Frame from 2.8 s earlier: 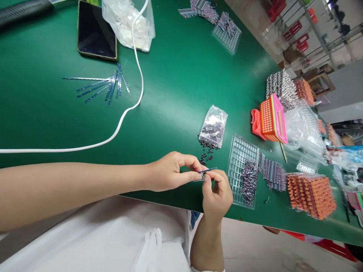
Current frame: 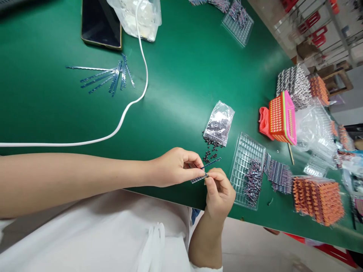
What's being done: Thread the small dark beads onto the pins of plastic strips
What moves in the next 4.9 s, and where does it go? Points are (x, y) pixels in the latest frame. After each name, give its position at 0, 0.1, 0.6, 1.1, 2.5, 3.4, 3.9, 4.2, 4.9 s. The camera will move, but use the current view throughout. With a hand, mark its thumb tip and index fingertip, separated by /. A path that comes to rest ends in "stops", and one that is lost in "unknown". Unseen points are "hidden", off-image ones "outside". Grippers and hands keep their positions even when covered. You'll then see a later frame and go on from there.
long thin blue strip: (210, 163) (210, 163) (209, 166) (208, 168) (210, 169) (210, 159) (208, 153) stops
bunch of short plastic pin strips: (199, 178) (198, 179) (194, 183) (193, 184) (199, 176) (198, 170) (198, 165) stops
short plastic pin strip: hidden hidden hidden hidden (204, 175) (265, 170) hidden hidden hidden
left hand: (205, 176)/(201, 177) (205, 176)/(201, 177) (202, 178)/(198, 181) (200, 178)/(195, 183) (202, 174)/(199, 178) (204, 167)/(198, 168) (204, 162)/(198, 163) stops
right hand: (208, 177)/(206, 178) (207, 177)/(206, 178) (204, 178)/(202, 179) (201, 180)/(201, 179) (206, 177)/(205, 177) (271, 168)/(268, 168) (223, 178)/(220, 171) (212, 170)/(208, 164) (209, 170)/(205, 162)

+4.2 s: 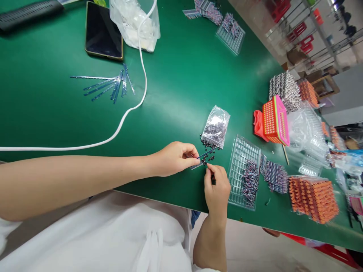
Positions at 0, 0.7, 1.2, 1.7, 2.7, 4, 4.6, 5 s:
long thin blue strip: (205, 155) (206, 154) (206, 155) (212, 168) (212, 179) (212, 163) stops
bunch of short plastic pin strips: (197, 165) (196, 166) (196, 167) (201, 176) (204, 182) (201, 175) stops
left hand: (202, 162)/(197, 164) (201, 162)/(197, 164) (201, 163)/(197, 166) (203, 174)/(203, 175) (204, 182)/(203, 185) (204, 172)/(201, 174) (203, 173)/(200, 175) (203, 174)/(199, 176)
right hand: (210, 171)/(206, 166) (207, 172)/(204, 164) (207, 168)/(204, 167) (208, 175)/(207, 173) (210, 174)/(212, 171) (208, 177)/(207, 176) (206, 177)/(205, 177) (205, 178)/(204, 177)

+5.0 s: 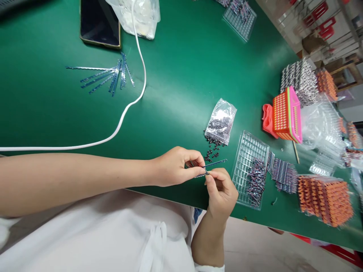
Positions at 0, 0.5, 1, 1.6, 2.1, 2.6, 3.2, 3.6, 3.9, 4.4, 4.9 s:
long thin blue strip: (216, 162) (214, 165) (211, 167) (210, 167) (209, 168) (211, 162) (209, 166) (208, 179) (211, 160) (209, 151) (210, 150)
bunch of short plastic pin strips: (201, 175) (199, 181) (196, 183) (195, 183) (194, 183) (199, 178) (202, 176) (199, 186) (201, 172) (200, 164) (200, 163)
short plastic pin strip: hidden hidden hidden hidden hidden hidden hidden (205, 184) (269, 172) hidden hidden
left hand: (206, 172)/(201, 174) (204, 177)/(200, 178) (201, 178)/(196, 181) (201, 177)/(195, 181) (200, 177)/(195, 181) (206, 174)/(200, 175) (207, 176)/(197, 177) (206, 185)/(194, 184) (210, 170)/(200, 170) (206, 161)/(199, 162) (206, 160)/(200, 161)
right hand: (208, 176)/(207, 175) (206, 180)/(207, 178) (203, 181)/(204, 179) (202, 180)/(202, 179) (201, 180)/(201, 179) (206, 178)/(206, 174) (209, 179)/(204, 176) (212, 187)/(208, 187) (275, 172)/(268, 169) (225, 175)/(220, 166) (212, 170)/(207, 161)

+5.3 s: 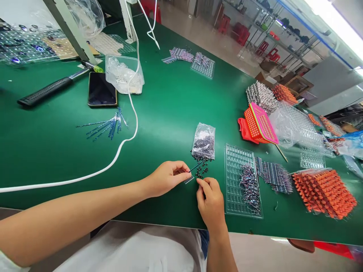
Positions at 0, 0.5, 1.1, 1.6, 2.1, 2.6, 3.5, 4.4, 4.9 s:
long thin blue strip: (196, 166) (197, 167) (197, 167) (196, 168) (199, 175) (201, 179) (196, 176) (203, 187) (203, 187)
bunch of short plastic pin strips: (189, 180) (189, 179) (189, 180) (188, 180) (194, 191) (194, 192) (191, 189) (194, 191) (194, 192)
left hand: (193, 175)/(189, 177) (194, 175)/(190, 178) (193, 175)/(189, 179) (193, 176)/(190, 179) (196, 186)/(193, 187) (197, 189)/(196, 190) (195, 185)/(194, 185) (193, 191)/(195, 192) (193, 192)/(195, 193)
right hand: (203, 186)/(197, 179) (204, 186)/(200, 180) (201, 185)/(198, 179) (199, 182)/(196, 179) (204, 185)/(202, 189) (203, 189)/(203, 186) stops

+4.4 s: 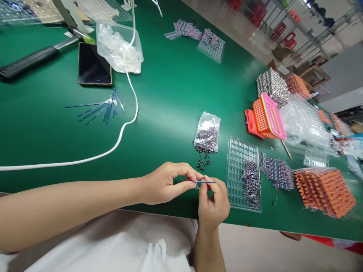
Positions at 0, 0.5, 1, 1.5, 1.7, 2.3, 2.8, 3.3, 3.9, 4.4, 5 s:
long thin blue strip: (206, 182) (205, 182) (204, 175) (199, 170) (200, 171) (204, 182) (203, 173) (202, 169) (206, 176) (204, 173) (205, 172)
right hand: (204, 183)/(204, 179) (204, 183)/(204, 179) (204, 181)/(204, 178) (206, 181)/(205, 176) (207, 182)/(207, 178) (206, 181)/(206, 180) (204, 183)/(204, 182) (203, 184)/(204, 185) stops

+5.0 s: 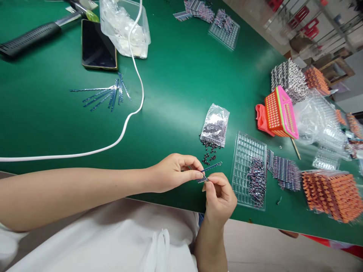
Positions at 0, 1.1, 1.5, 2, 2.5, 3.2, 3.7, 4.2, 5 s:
bunch of short plastic pin strips: (202, 180) (202, 180) (201, 180) (201, 178) (201, 179) (199, 185) (197, 185) (197, 183) (198, 182)
left hand: (204, 176)/(203, 177) (204, 176)/(203, 178) (203, 176)/(202, 178) (202, 176)/(202, 178) (203, 175)/(202, 177) (202, 180)/(200, 182) (200, 180)/(197, 183) (200, 178)/(197, 182) (202, 178)/(198, 180)

